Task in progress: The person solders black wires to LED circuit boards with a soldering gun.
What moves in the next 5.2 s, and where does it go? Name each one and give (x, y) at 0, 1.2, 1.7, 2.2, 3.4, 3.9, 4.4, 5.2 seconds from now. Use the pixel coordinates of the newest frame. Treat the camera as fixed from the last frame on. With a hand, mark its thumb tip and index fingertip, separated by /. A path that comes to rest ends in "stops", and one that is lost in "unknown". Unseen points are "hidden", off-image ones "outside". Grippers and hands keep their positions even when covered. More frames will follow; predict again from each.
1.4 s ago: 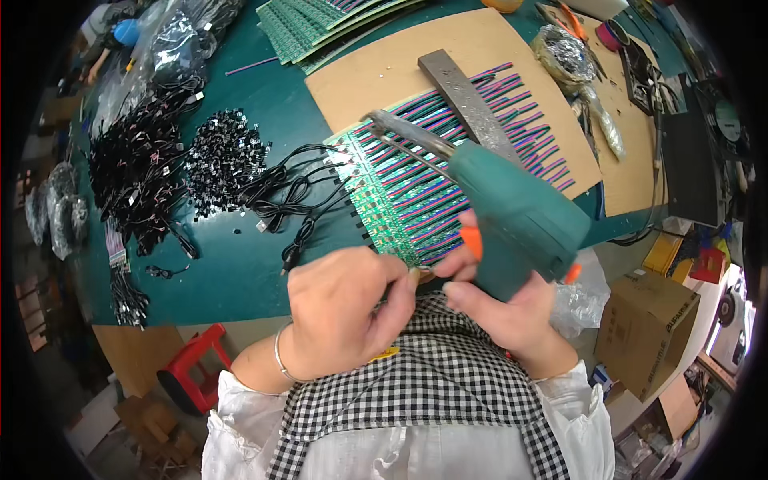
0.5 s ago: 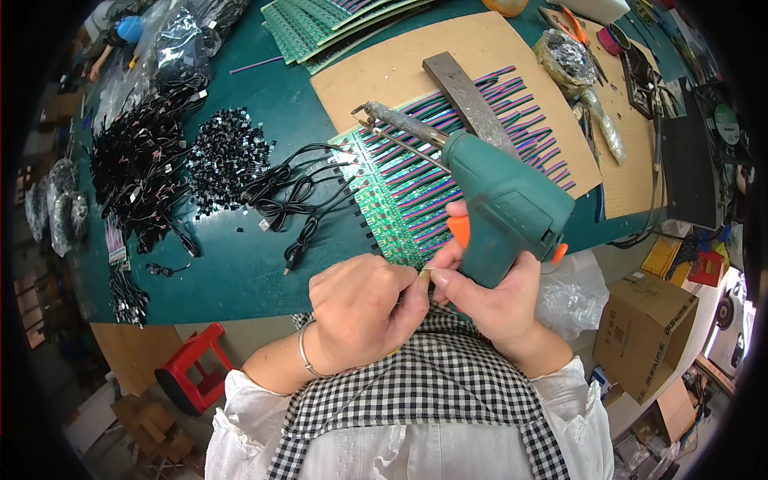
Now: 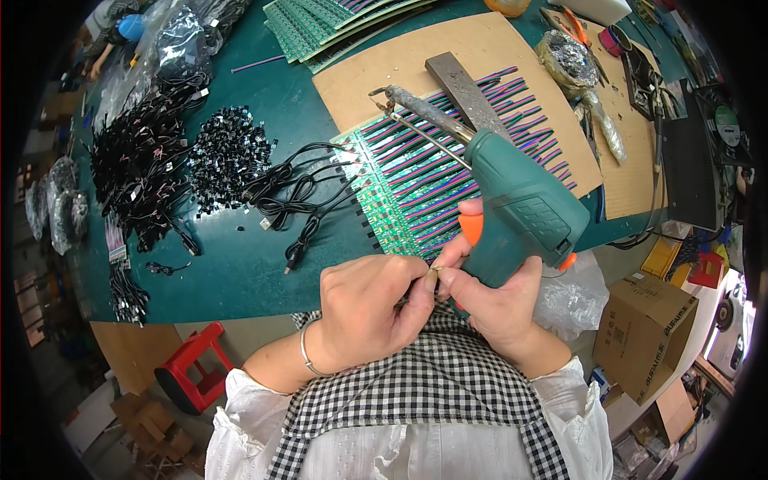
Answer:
green soldering gun: (510, 190) (527, 256) (521, 252) (550, 236) (539, 253) (532, 252) (563, 238) (555, 234)
black USB cable: (408, 292) (352, 208) (352, 209) (353, 210) (348, 204) (350, 203) stops
left hand: (427, 277)/(420, 279) (365, 195)/(356, 200) stops
right hand: (446, 268)/(470, 203) (502, 322)/(507, 270) (499, 321)/(502, 274) (520, 310)/(527, 247) (516, 323)/(520, 270) (511, 314)/(512, 275) (533, 307)/(538, 251) (527, 309)/(532, 244)

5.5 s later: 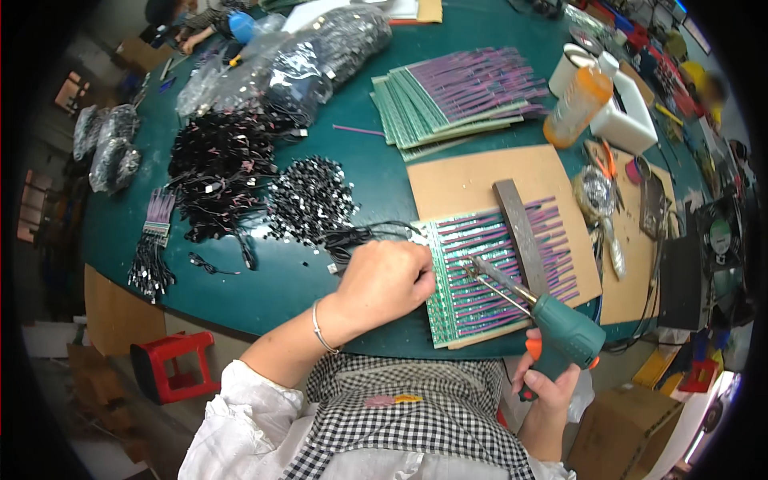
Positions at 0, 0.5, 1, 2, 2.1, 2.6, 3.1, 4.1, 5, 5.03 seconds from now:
green soldering gun: (559, 324) (565, 314) (557, 311) (510, 279) (515, 282) (561, 285) (536, 280) (533, 286) (558, 336) (557, 338)
black USB cable: (393, 280) (365, 295) (365, 295) (365, 295) (365, 295) (365, 295) (365, 295) (365, 295) hidden hidden
black USB cable: (247, 252) (242, 247) (238, 243) (422, 334) (422, 335) (414, 315) (430, 324) (432, 331) (409, 272) (410, 273)
left hand: (427, 272)/(421, 271) (285, 227)/(269, 228) (248, 251)/(235, 227) (445, 340)/(436, 328) (447, 337)/(433, 330) (444, 317)/(444, 317) (452, 326)/(452, 326) (450, 335)/(448, 332) (422, 274)/(414, 277) (422, 274)/(414, 276)
right hand: (531, 372)/(542, 327) (537, 365)/(547, 321) (527, 362)/(540, 320) (458, 340)/(482, 295) (460, 338)/(487, 294) (497, 327)/(531, 280) (476, 329)/(503, 283) (470, 342)/(502, 294) (522, 386)/(540, 339) (520, 386)/(537, 341)

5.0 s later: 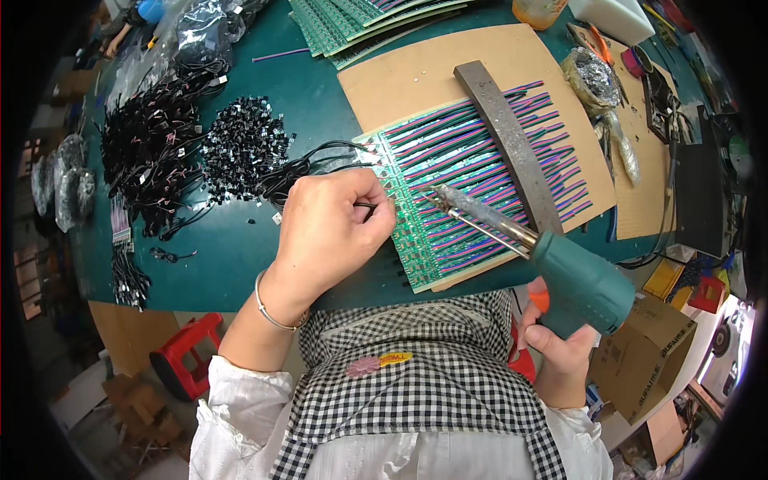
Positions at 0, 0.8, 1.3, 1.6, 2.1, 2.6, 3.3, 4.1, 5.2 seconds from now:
black USB cable: (365, 208) (366, 212) (367, 211) hidden hidden hidden hidden hidden (365, 226)
left hand: (382, 206)/(372, 211) (380, 213)/(373, 211) (379, 208)/(371, 208) (384, 213)/(373, 211) (388, 214)/(389, 207) (383, 202)/(391, 194) (388, 210)/(388, 207) (387, 215)/(386, 210) (387, 212)/(380, 213)
right hand: (528, 333)/(545, 275) (516, 337)/(530, 279) (529, 332)/(543, 273) (531, 329)/(544, 272) (533, 330)/(545, 272) (537, 328)/(553, 268) (534, 336)/(548, 277) (525, 342)/(539, 285) (522, 347)/(538, 289)

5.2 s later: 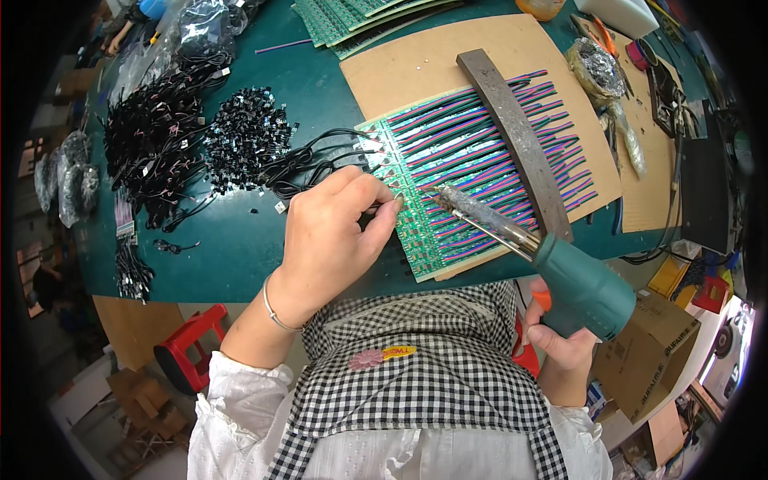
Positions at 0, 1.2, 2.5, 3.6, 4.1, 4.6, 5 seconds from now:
green soldering gun: (571, 274) (571, 265) (602, 253) (544, 209) (545, 197) stops
black USB cable: (368, 214) (366, 202) (319, 241) stops
black USB cable: hidden hidden (254, 210) (401, 273) (418, 278) (413, 273) (413, 272)
left hand: (391, 200)/(384, 200) (394, 201)/(375, 202) (273, 199)/(268, 190) (434, 270)/(431, 272) (448, 281)/(443, 282) (443, 268)/(437, 274) (447, 266)/(441, 269)
right hand: (527, 340)/(543, 280) (531, 324)/(547, 265) (555, 315)/(566, 253) (468, 280)/(497, 216) (477, 275)/(498, 206) (465, 272)/(495, 207) (470, 267)/(494, 204)

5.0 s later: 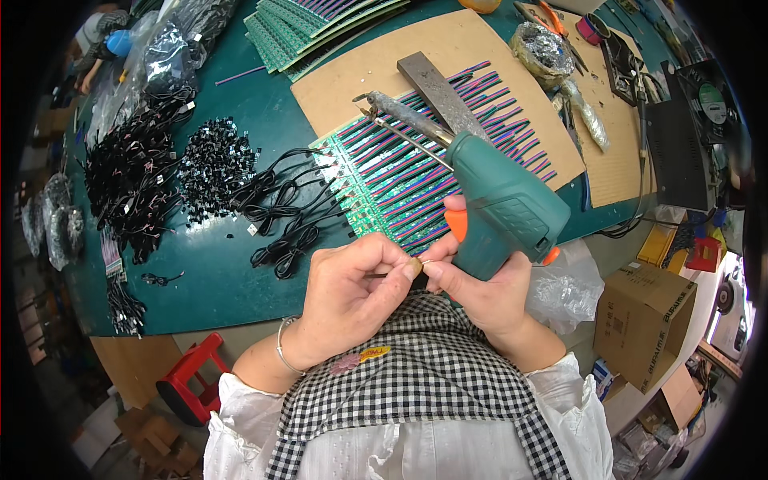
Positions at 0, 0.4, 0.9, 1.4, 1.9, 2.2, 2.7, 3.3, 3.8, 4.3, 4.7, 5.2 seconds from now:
green soldering gun: (496, 188) (483, 196) (541, 252) (526, 266) (548, 251) (544, 260) (540, 268) (529, 270) (552, 260) (548, 257) (570, 235) (629, 132)
black USB cable: (379, 275) (387, 280) (340, 230) (344, 229) (344, 230) (344, 230) (342, 230) (346, 236) (346, 236) (347, 235) (337, 233) (303, 247)
left hand: (411, 265)/(405, 269) (407, 272)/(401, 271) (353, 211)/(344, 218) (357, 216)/(346, 223) (358, 216)/(347, 223) (358, 216)/(346, 223) (358, 218)/(348, 221) (361, 222)/(348, 226) (360, 221)/(350, 225) (358, 219)/(349, 224) (352, 220)/(345, 225) (322, 240)/(315, 232)
right hand: (433, 263)/(450, 199) (432, 276)/(445, 213) (499, 321)/(508, 251) (496, 333)/(499, 285) (516, 316)/(520, 257) (514, 328)/(520, 262) (511, 334)/(519, 273) (504, 330)/(506, 279) (517, 320)/(522, 268) (517, 317)/(523, 257) (542, 297)/(543, 232) (598, 158)/(599, 134)

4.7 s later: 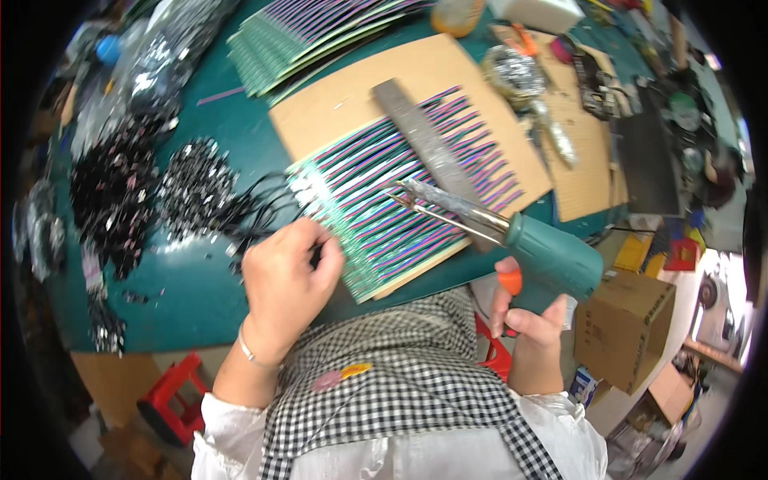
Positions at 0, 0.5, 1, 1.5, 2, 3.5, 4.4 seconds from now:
green soldering gun: (542, 250) (601, 148) (618, 196) (572, 211) (542, 200) (483, 197) (456, 211)
black USB cable: (316, 253) (282, 267) (271, 290) stops
black USB cable: (139, 296) (139, 296) (139, 293) (140, 289) (144, 305) (315, 302) (342, 295)
left hand: (329, 240)/(323, 245) (301, 260)/(295, 252) (157, 265)/(152, 258) (142, 282)/(137, 270) (158, 293)/(150, 288) (362, 295)/(359, 295) (373, 284)/(367, 281)
right hand: (517, 311)/(517, 248) (571, 175)/(572, 151) (578, 241)/(587, 237) (522, 271)/(546, 217) (505, 261)/(526, 204) (418, 295)/(423, 216) (394, 291)/(409, 224)

